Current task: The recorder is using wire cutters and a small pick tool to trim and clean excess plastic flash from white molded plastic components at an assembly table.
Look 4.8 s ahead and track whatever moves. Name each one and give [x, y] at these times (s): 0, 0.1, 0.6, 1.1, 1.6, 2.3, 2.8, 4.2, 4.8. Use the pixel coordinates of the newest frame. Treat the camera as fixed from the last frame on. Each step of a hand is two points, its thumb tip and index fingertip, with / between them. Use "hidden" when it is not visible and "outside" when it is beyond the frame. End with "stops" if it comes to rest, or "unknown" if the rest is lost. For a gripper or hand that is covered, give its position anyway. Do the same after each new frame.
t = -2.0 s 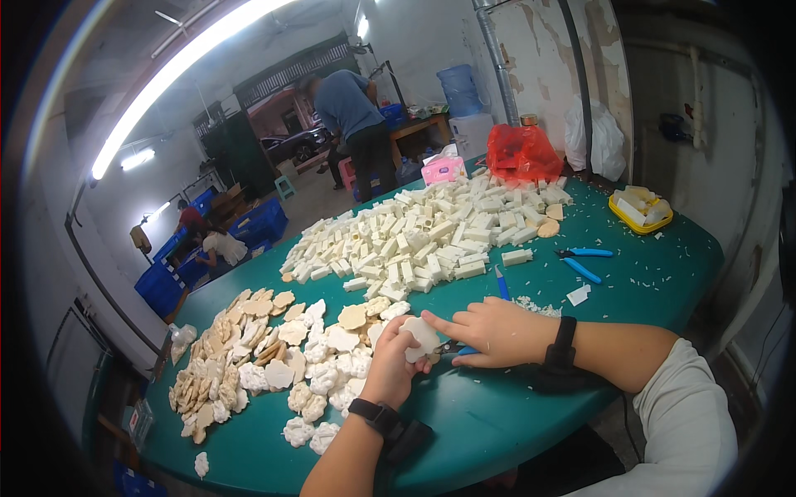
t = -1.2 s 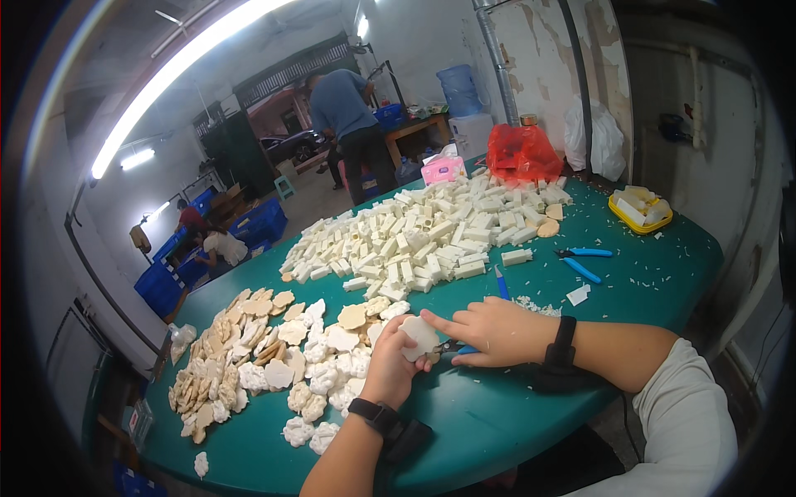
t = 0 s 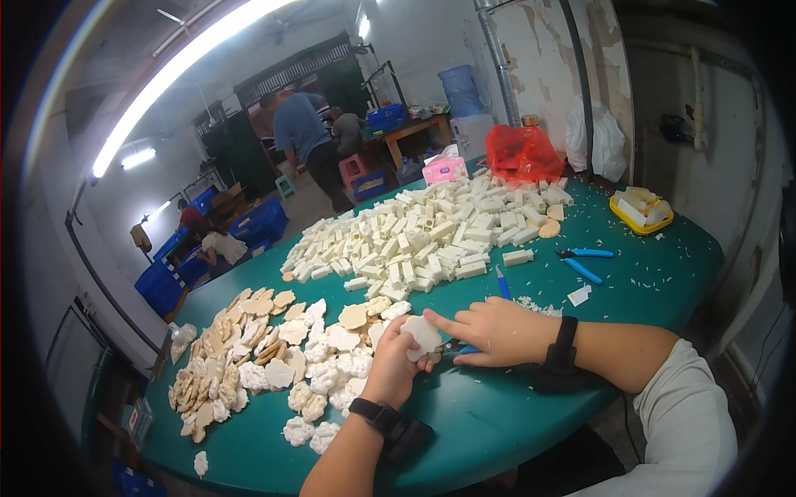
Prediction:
white flower-shaped plastic piece: [420, 337] [420, 336] [421, 336] [412, 329] [411, 316] [423, 314] [429, 317] stops
blue-handled wire cutters: [463, 348] [463, 347] [464, 347] [461, 334] [459, 315] [460, 327] stops
left hand: [414, 343]/[420, 319] [415, 344]/[420, 319] [416, 345]/[420, 317] [409, 335]/[414, 316] [414, 329]/[416, 306] [421, 341]/[426, 303] [427, 347]/[432, 303] [426, 347]/[432, 303] [432, 354]/[434, 304]
right hand: [460, 361]/[429, 312] [460, 361]/[429, 313] [460, 361]/[429, 313] [456, 352]/[440, 293] [451, 331]/[447, 269] [458, 340]/[462, 311] [462, 343]/[464, 318] [457, 343]/[470, 320] [457, 345]/[472, 325]

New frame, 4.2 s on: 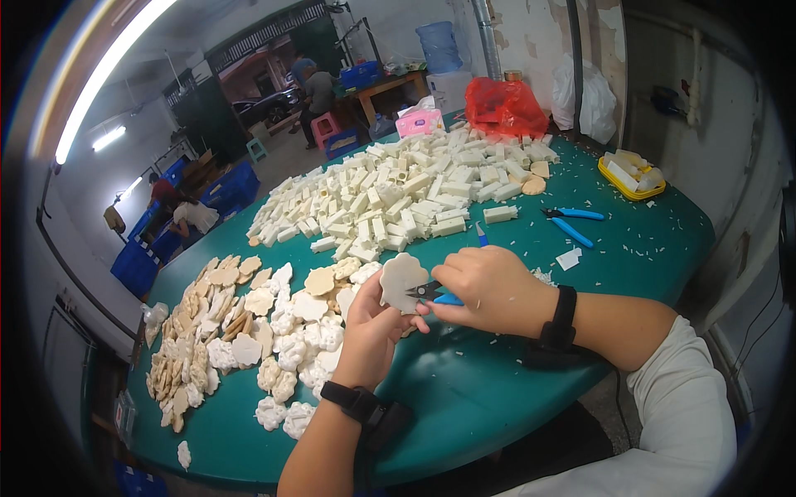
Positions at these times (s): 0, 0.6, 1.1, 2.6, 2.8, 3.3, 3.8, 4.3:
white flower-shaped plastic piece: [404, 282] [406, 283] [378, 282] [364, 280] [365, 281] [371, 278] [373, 284] [407, 293]
blue-handled wire cutters: [442, 294] [439, 298] [462, 259] [484, 260] stops
blue-handled metal pick tool: [483, 240] [483, 240] [483, 240] [483, 240] [496, 284] [493, 199] [425, 301] [485, 372]
left hand: [400, 316]/[405, 265] [407, 323]/[408, 266] [377, 297]/[381, 270] [345, 270]/[363, 268] [346, 269]/[363, 267] [351, 267]/[367, 266] [346, 269]/[369, 272] [359, 267]/[405, 270]
right hand: [435, 310]/[449, 284] [435, 312]/[451, 290] [451, 270]/[473, 256] [478, 259]/[489, 247] [475, 257]/[486, 248] [490, 176]/[498, 177] [473, 293]/[481, 300] [498, 379]/[511, 357]

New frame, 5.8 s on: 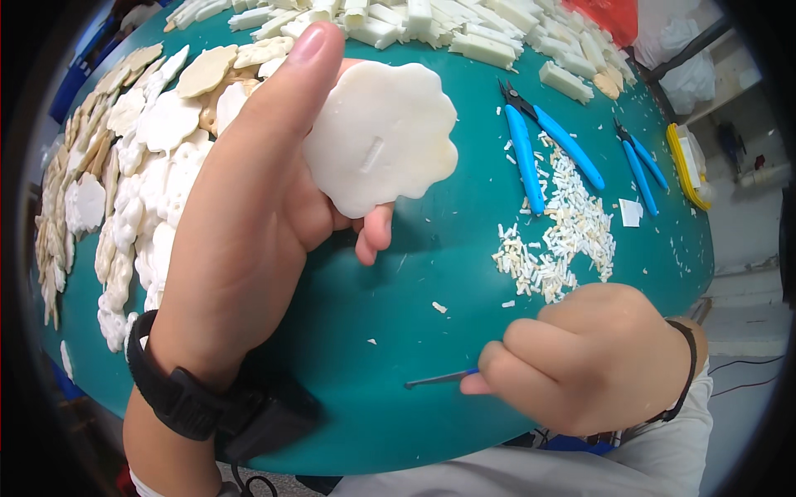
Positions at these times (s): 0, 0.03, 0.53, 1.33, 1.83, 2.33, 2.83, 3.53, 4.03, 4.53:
white flower-shaped plastic piece: [372, 138] [372, 138] [384, 135] [396, 136] [404, 137] [397, 140] [395, 143] [397, 146] stops
blue-handled metal pick tool: [463, 374] [459, 376] [468, 377] [473, 367] [484, 394] [471, 359] [470, 361] [468, 368] stops
right hand: [493, 387]/[528, 363] [490, 387]/[526, 364] [495, 395]/[533, 374] [494, 388]/[533, 368] [503, 407]/[542, 385] [484, 389]/[525, 364] [485, 389]/[527, 363] [483, 394]/[518, 368] [487, 395]/[525, 372] [492, 387]/[534, 371]

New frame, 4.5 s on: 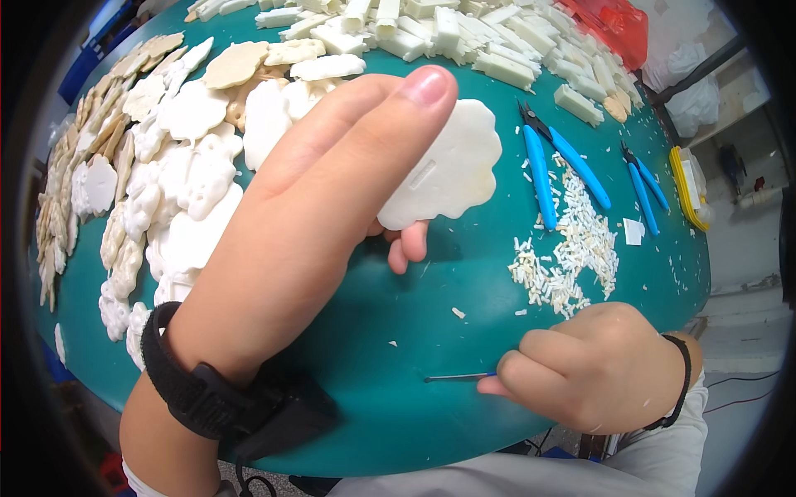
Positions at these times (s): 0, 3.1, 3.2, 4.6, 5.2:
left hand: [417, 46]/[451, 119] [442, 78]/[457, 133] [442, 80]/[457, 132] [444, 82]/[454, 132] [441, 94]/[454, 132]

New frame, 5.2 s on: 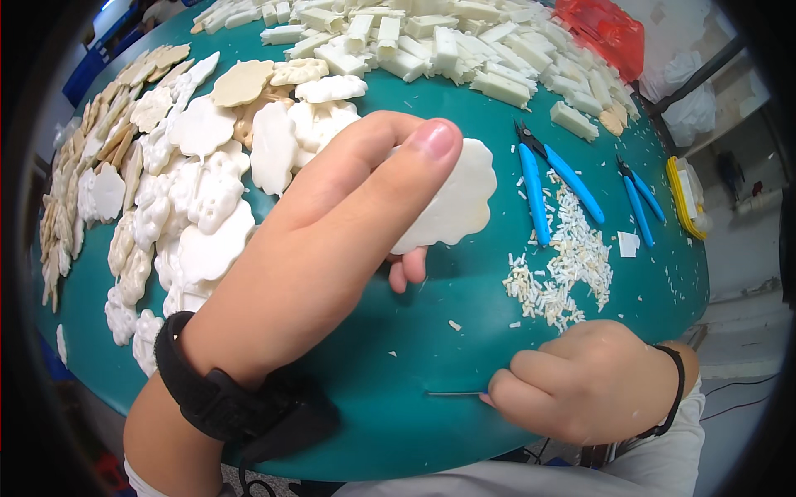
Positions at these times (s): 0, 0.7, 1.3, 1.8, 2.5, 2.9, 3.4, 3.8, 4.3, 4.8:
blue-handled metal pick tool: [471, 395] [473, 399] [471, 402] [476, 402] [471, 406] [476, 406] [477, 409] [477, 414] [481, 411] [478, 419]
left hand: [433, 123]/[448, 154] [436, 118]/[448, 155] [435, 121]/[449, 156] [428, 118]/[447, 154] [433, 121]/[447, 155] [430, 121]/[449, 156] [428, 117]/[448, 156] [428, 119]/[447, 156] [426, 116]/[448, 158] [411, 117]/[438, 155]
right hand: [521, 402]/[529, 393] [506, 407]/[531, 396] [520, 407]/[532, 398] [530, 408]/[537, 397] [522, 409]/[531, 398] [529, 412]/[535, 398] [530, 408]/[544, 400] [527, 418]/[541, 408] stops

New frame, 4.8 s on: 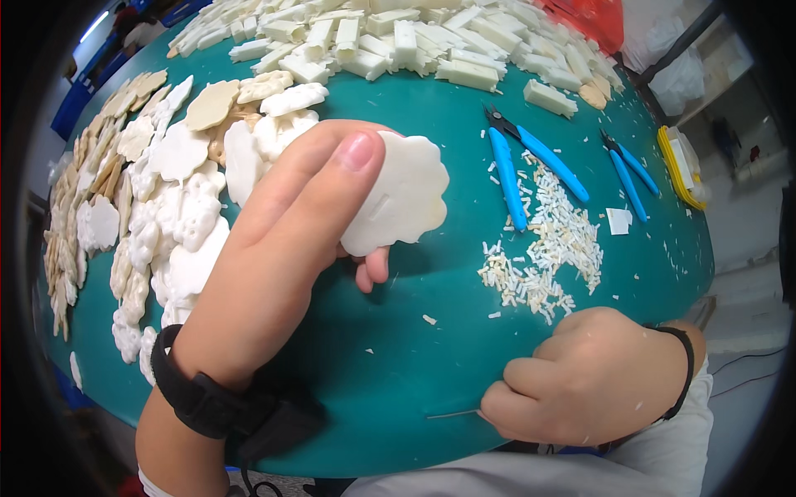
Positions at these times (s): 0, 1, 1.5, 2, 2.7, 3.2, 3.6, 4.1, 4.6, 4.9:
blue-handled metal pick tool: [469, 413] [474, 429] [481, 428] [475, 426] [485, 412] [472, 417] [469, 416] [483, 401] [473, 415] [478, 414]
right hand: [526, 413]/[539, 402] [531, 413]/[544, 407] [533, 418]/[547, 409] [529, 416]/[546, 409] [539, 402]/[553, 395] [527, 407]/[544, 398] [528, 403]/[543, 397] [538, 398]/[551, 390] [530, 403]/[543, 395] [529, 409]/[544, 398]

